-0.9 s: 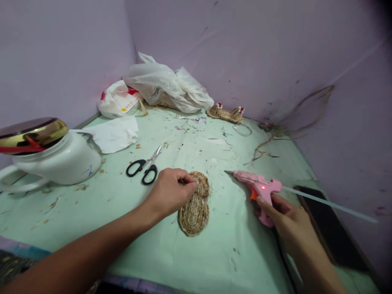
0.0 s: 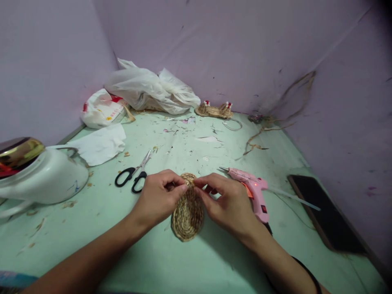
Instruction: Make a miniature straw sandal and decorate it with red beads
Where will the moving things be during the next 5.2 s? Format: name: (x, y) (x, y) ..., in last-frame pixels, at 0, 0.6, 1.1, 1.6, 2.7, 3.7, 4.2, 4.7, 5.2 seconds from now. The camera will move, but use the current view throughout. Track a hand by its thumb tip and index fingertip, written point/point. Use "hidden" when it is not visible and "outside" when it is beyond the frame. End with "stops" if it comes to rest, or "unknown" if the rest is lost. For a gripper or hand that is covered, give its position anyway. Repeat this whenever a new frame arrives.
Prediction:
woven straw sandal: (187, 209) (189, 209) (188, 206) (186, 208) (188, 207) (196, 190) (200, 181) (201, 181) (201, 176)
left hand: (185, 186)/(186, 190) (185, 184)/(188, 188) (174, 173)/(175, 174) (174, 177)/(177, 176) (169, 183)/(169, 194) (189, 189)/(181, 182) (192, 187)/(189, 190) (195, 191)/(190, 197) (191, 183)/(191, 187)
right hand: (197, 189)/(193, 185) (198, 188)/(191, 184) (213, 182)/(208, 178) (197, 189)/(192, 179) (211, 196)/(210, 192) (205, 190)/(207, 177) (205, 194)/(202, 168) (204, 194)/(197, 183) (208, 189)/(199, 178)

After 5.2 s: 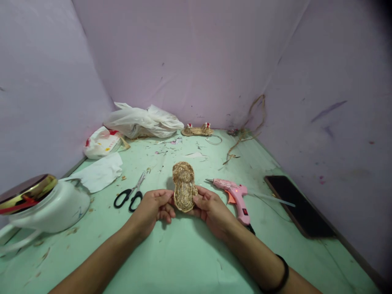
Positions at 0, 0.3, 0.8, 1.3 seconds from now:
woven straw sandal: (184, 187) (182, 188) (183, 190) (179, 193)
left hand: (178, 194)/(179, 198) (180, 202)/(176, 200) (179, 203)/(176, 203) (177, 201)/(173, 203)
right hand: (189, 196)/(184, 189) (187, 200)/(184, 189) (186, 201)/(183, 191) (187, 203)/(184, 205)

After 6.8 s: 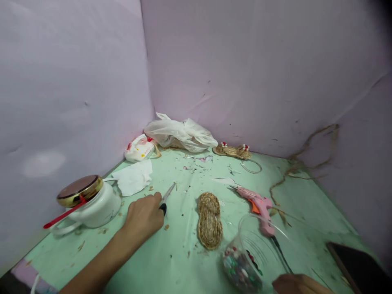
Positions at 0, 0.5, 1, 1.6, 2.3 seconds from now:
black-handled scissors: (164, 202) (167, 165) (163, 168) stops
clear plastic cup of beads: hidden hidden (203, 242) (182, 222) (185, 238)
left hand: (155, 208)/(158, 206) (163, 169)/(164, 170) (185, 199)/(188, 208) (171, 199)/(183, 194) (179, 200)/(195, 201)

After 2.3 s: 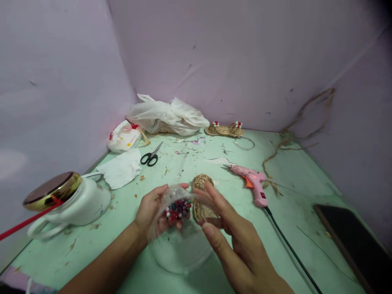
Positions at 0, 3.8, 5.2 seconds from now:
clear plastic cup of beads: (180, 222) (186, 216) (175, 215)
left hand: (171, 186)/(188, 185) (172, 187)/(181, 190) (163, 186)/(175, 185)
right hand: (210, 229)/(207, 188) (213, 205)/(198, 192) (228, 212)/(220, 200)

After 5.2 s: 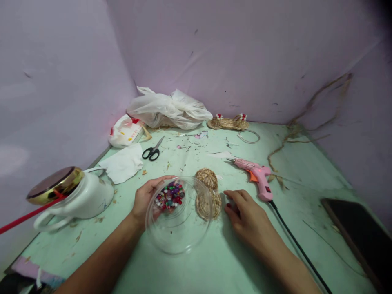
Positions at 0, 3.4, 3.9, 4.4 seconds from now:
clear plastic cup of beads: (175, 209) (177, 208) (176, 207) (178, 200)

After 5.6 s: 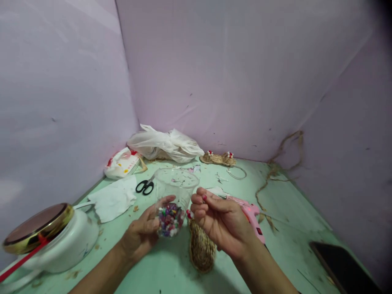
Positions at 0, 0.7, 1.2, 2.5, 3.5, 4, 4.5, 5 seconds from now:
woven straw sandal: (202, 245) (202, 245) (202, 245) (202, 245) (202, 245) (202, 245) (206, 232) (201, 236)
clear plastic cup of beads: (173, 204) (166, 170) (168, 167) stops
red bead: (205, 197) (227, 222) (212, 254) (220, 246) stops
red bead: (189, 213) (209, 235) (192, 270) hidden hidden (217, 279) stops
white bead: (192, 216) (212, 239) (196, 272) (149, 217) (191, 255) (213, 275) stops
left hand: (160, 221)/(172, 198) (177, 181)/(160, 166) (200, 246)/(204, 249) (147, 212)/(145, 202) (189, 236)/(185, 251) (192, 220)/(192, 218) (198, 218)/(200, 216) (188, 207)/(188, 208)
right hand: (206, 198)/(203, 194) (230, 224)/(226, 218) (215, 250)/(212, 247) (240, 245)/(239, 242) (214, 286)/(204, 283) (221, 230)/(217, 221) (211, 218)/(203, 212) (254, 221)/(259, 225)

